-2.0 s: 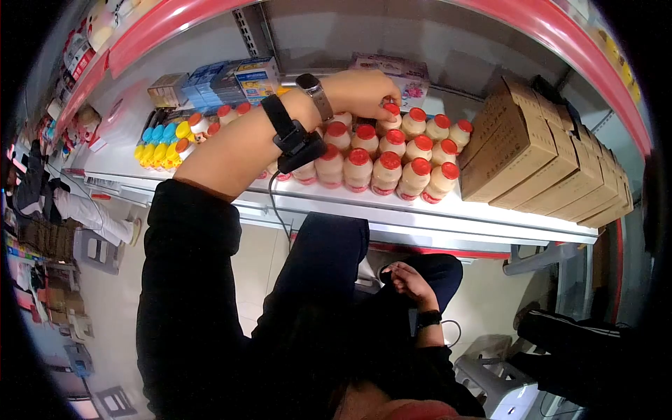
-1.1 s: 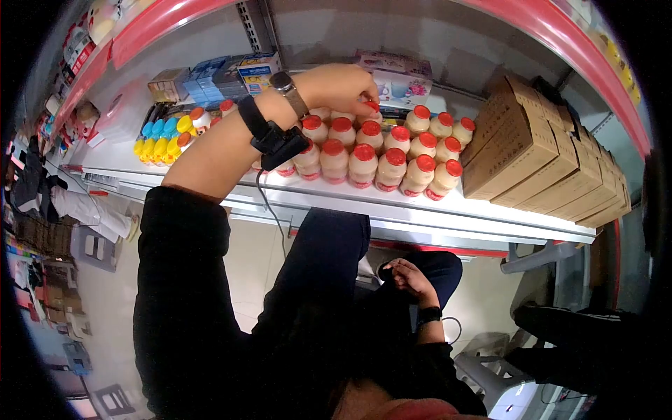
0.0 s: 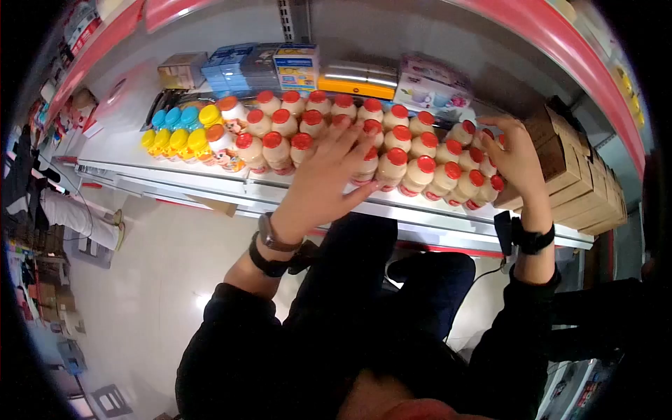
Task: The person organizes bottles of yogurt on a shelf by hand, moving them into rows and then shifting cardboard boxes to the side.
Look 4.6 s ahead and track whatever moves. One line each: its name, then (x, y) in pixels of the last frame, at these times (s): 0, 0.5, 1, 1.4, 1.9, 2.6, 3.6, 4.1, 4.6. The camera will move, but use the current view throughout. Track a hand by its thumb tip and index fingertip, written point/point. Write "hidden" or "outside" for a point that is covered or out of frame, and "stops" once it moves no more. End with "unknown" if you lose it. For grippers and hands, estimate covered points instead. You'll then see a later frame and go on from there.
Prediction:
red-capped yogurt bottle: (461, 133) (460, 133) (453, 133) (450, 130) (447, 131) stops
red-capped yogurt bottle: (482, 139) hidden hidden hidden hidden (480, 140) (465, 139) stops
right hand: (484, 133)/(484, 122) (465, 134)/(466, 124) (458, 135)/(460, 123) (452, 132)/(452, 118) (457, 127)/(457, 120) (480, 135)/(484, 127) (498, 133)/(496, 121) (495, 138)/(493, 132) (489, 134)/(487, 125)

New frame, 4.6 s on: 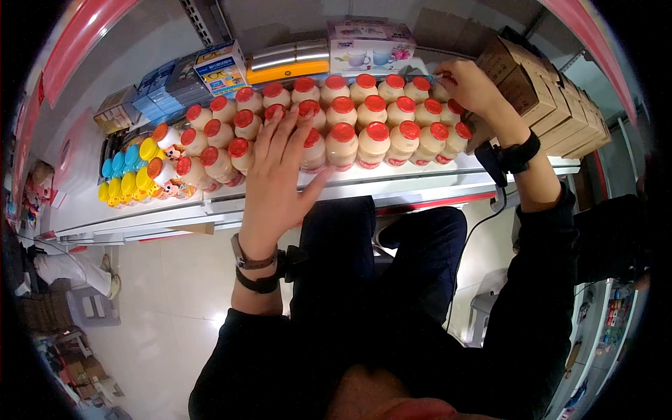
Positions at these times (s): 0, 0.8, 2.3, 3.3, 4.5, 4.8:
right hand: (443, 80)/(438, 71) (448, 86)/(446, 77) (485, 113)/(447, 93) (484, 112)/(446, 93) (487, 115)/(446, 96) (485, 115)/(447, 101)

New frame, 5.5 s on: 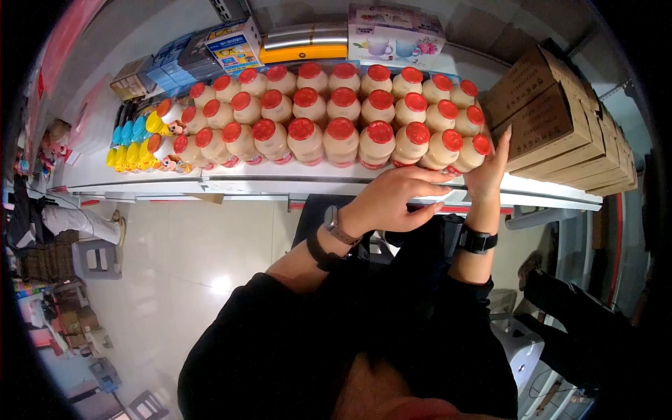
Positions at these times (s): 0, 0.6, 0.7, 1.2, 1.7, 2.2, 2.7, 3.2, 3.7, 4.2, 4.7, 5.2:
left hand: (436, 206)/(447, 191) (437, 208)/(450, 193) (437, 209)/(451, 193) (437, 208)/(450, 194) (437, 224)/(449, 198) (440, 226)/(445, 196) (441, 225)/(447, 195) (437, 224)/(437, 208) (300, 188)/(292, 200) (198, 165)/(139, 170) (212, 166)/(167, 168) (202, 170)/(163, 171)

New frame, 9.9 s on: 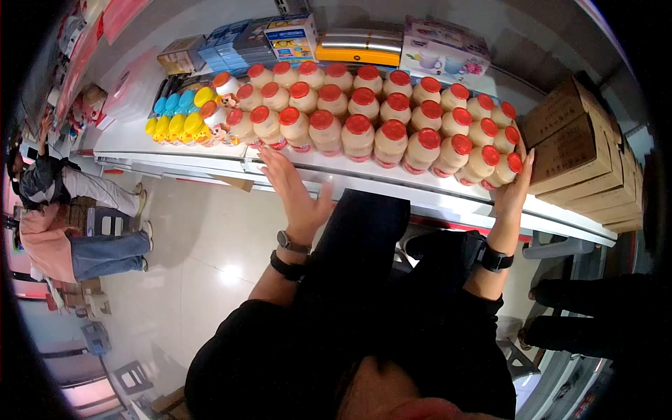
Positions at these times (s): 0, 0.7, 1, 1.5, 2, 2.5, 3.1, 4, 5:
left hand: (333, 180)/(280, 150) (354, 185)/(305, 150) (363, 194)/(319, 156) (376, 195)/(332, 154) (398, 210)/(360, 165) (410, 223)/(378, 174) (427, 232)/(397, 180) (431, 220)/(394, 175) (443, 237)/(417, 179)

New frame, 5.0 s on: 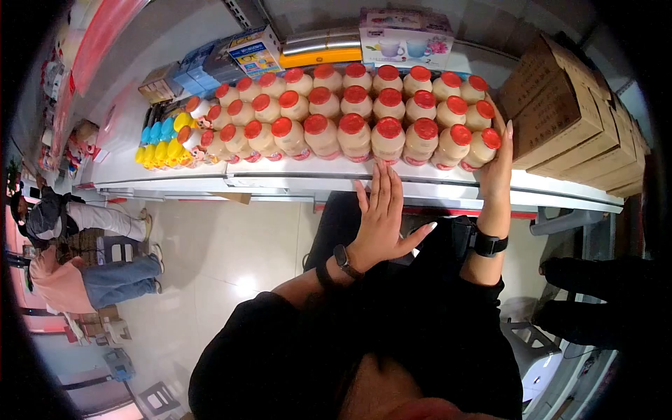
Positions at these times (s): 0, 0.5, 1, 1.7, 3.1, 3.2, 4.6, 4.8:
left hand: (428, 227)/(389, 171) (430, 227)/(391, 169) (413, 227)/(370, 169) (407, 219)/(374, 171) (400, 205)/(383, 172) stops
right hand: (511, 123)/(483, 99) (510, 123)/(481, 98) (497, 167)/(509, 138) (438, 179)/(446, 194) (434, 175)/(437, 178) (434, 174)/(436, 176) (465, 185)/(470, 195) (467, 185)/(472, 192)

